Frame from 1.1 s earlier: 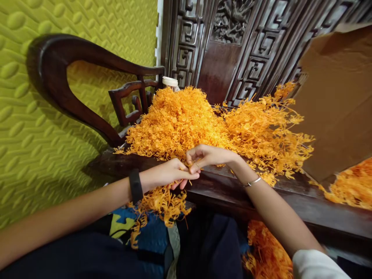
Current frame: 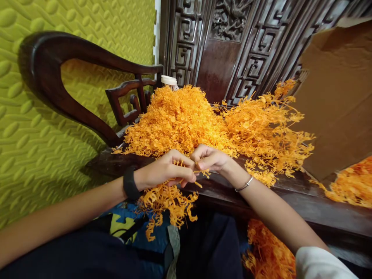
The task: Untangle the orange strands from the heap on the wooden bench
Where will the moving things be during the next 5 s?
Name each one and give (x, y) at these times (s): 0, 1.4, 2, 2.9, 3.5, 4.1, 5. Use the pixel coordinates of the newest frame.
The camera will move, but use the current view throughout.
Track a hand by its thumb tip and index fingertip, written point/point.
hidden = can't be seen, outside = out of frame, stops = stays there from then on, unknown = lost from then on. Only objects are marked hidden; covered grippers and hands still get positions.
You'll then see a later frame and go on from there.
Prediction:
tangled bunch of orange strands: (169, 200) (171, 189) (165, 187) (124, 253) outside hidden outside
left hand: (196, 179)/(186, 187) (194, 143)/(193, 161) (180, 146)/(192, 147) (176, 141)/(182, 188) (221, 224)/(182, 259) unknown
right hand: (200, 169)/(205, 169) (197, 128)/(202, 124) (205, 125)/(197, 121) (147, 212)/(165, 195) (197, 267)/(214, 273) (270, 235)/(243, 224) (210, 130)/(208, 123)

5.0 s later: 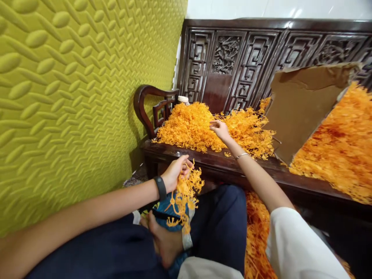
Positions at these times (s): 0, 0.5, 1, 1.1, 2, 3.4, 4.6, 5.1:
tangled bunch of orange strands: (186, 192) (190, 188) (207, 204) (193, 193) (184, 178) (176, 184) (182, 179) (182, 192)
left hand: (189, 156)/(191, 167) (191, 150)/(194, 161) (220, 153)/(224, 177) (206, 145)/(212, 166) (204, 162)/(201, 159) (200, 172)/(197, 176) (206, 166)/(201, 169) (203, 184)/(196, 190)
right hand: (210, 128)/(209, 124) (209, 143)/(204, 141) (210, 144)/(209, 144) (202, 142)/(200, 143) (204, 164)/(205, 163) (206, 144)/(208, 144) (204, 166)/(208, 171) (211, 186)/(217, 188)

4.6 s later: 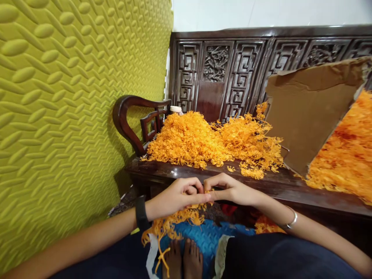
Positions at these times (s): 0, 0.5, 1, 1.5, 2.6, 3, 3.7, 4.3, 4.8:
tangled bunch of orange strands: (177, 221) (179, 245) (178, 249) (171, 233) (173, 218) (174, 219) (166, 237) (168, 245) (178, 240)
left hand: (211, 198)/(204, 200) (209, 227)/(199, 238) (209, 230)/(196, 240) (195, 210)/(183, 222) (178, 167)/(184, 179) (185, 170)/(189, 182) (200, 201)/(195, 217) (202, 223)/(199, 233) (199, 209)/(194, 218)
right hand: (207, 197)/(213, 203) (221, 232)/(229, 229) (223, 237)/(231, 235) (234, 220)/(241, 223) (224, 165)/(217, 163) (202, 182)/(196, 173) (199, 215)/(206, 218) (214, 233)/(231, 230) (227, 221)/(249, 222)

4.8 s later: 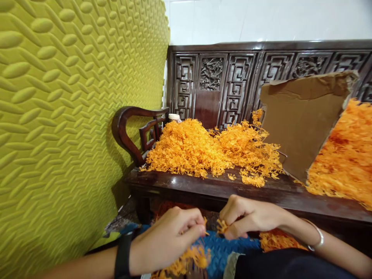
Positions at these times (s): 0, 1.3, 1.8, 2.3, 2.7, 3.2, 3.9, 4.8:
tangled bunch of orange strands: (183, 261) (187, 249) (184, 262) (182, 271) (163, 247) (171, 241) (182, 249) (190, 250)
left hand: (203, 224)/(198, 234) (200, 193)/(202, 202) (201, 208)/(197, 219) (213, 238)/(197, 248) (177, 201)/(166, 215) (183, 191)/(177, 202) (195, 192)/(191, 203) (197, 195)/(192, 209)
right hand: (233, 238)/(256, 238) (208, 190)/(204, 203) (211, 228)/(214, 223) (216, 249)/(223, 251) (230, 196)/(232, 201) (223, 180)/(218, 174) (196, 232)/(201, 226) (204, 218)/(217, 221)

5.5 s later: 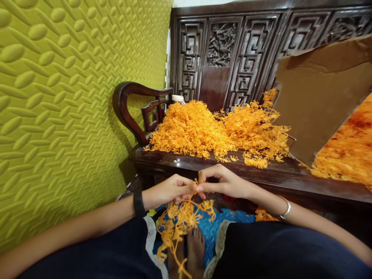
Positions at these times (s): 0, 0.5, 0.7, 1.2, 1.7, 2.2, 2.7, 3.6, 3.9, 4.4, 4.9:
tangled bunch of orange strands: (181, 219) (175, 221) (172, 224) (161, 226) (188, 196) (192, 205) (192, 198) (170, 232) (170, 234) (166, 236) (180, 204)
left hand: (199, 186)/(200, 202) (201, 206)/(194, 215) (201, 211)/(194, 217) (185, 210)/(178, 218) (187, 166)/(186, 176) (201, 176)/(188, 183) (204, 184)/(200, 184) (197, 222)/(184, 224) (204, 222)/(186, 224) (202, 219)/(178, 222) (187, 179)/(178, 189)
right hand: (199, 191)/(204, 195) (195, 202)/(192, 194) (196, 205)/(201, 203) (221, 200)/(228, 206) (230, 157)/(227, 152) (208, 185)/(197, 171) (194, 181)/(198, 179) (208, 211)/(219, 216) (215, 214)/(225, 219) (222, 212)/(234, 216) (225, 154)/(228, 157)

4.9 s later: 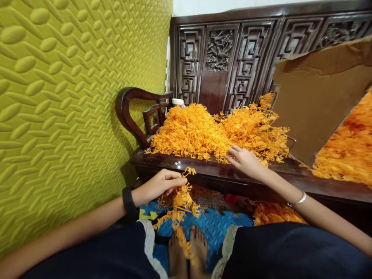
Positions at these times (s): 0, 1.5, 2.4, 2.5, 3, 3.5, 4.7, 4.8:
tangled bunch of orange strands: (182, 205) (167, 227) (190, 202) (193, 201) (195, 214) (174, 231) (202, 204) (200, 203)
left hand: (189, 180)/(180, 191) (200, 198)/(186, 208) (185, 168)/(183, 178) (186, 167)/(184, 176) (198, 177)/(194, 187) (200, 203)/(187, 210) (200, 174)/(195, 184) (199, 175)/(194, 184)
right hand: (225, 156)/(228, 158) (206, 198)/(213, 204) (222, 158)/(224, 156) (220, 156)/(226, 153) (196, 183)/(200, 195) (204, 206)/(216, 209) (214, 151)/(214, 148) (208, 158)/(209, 165)

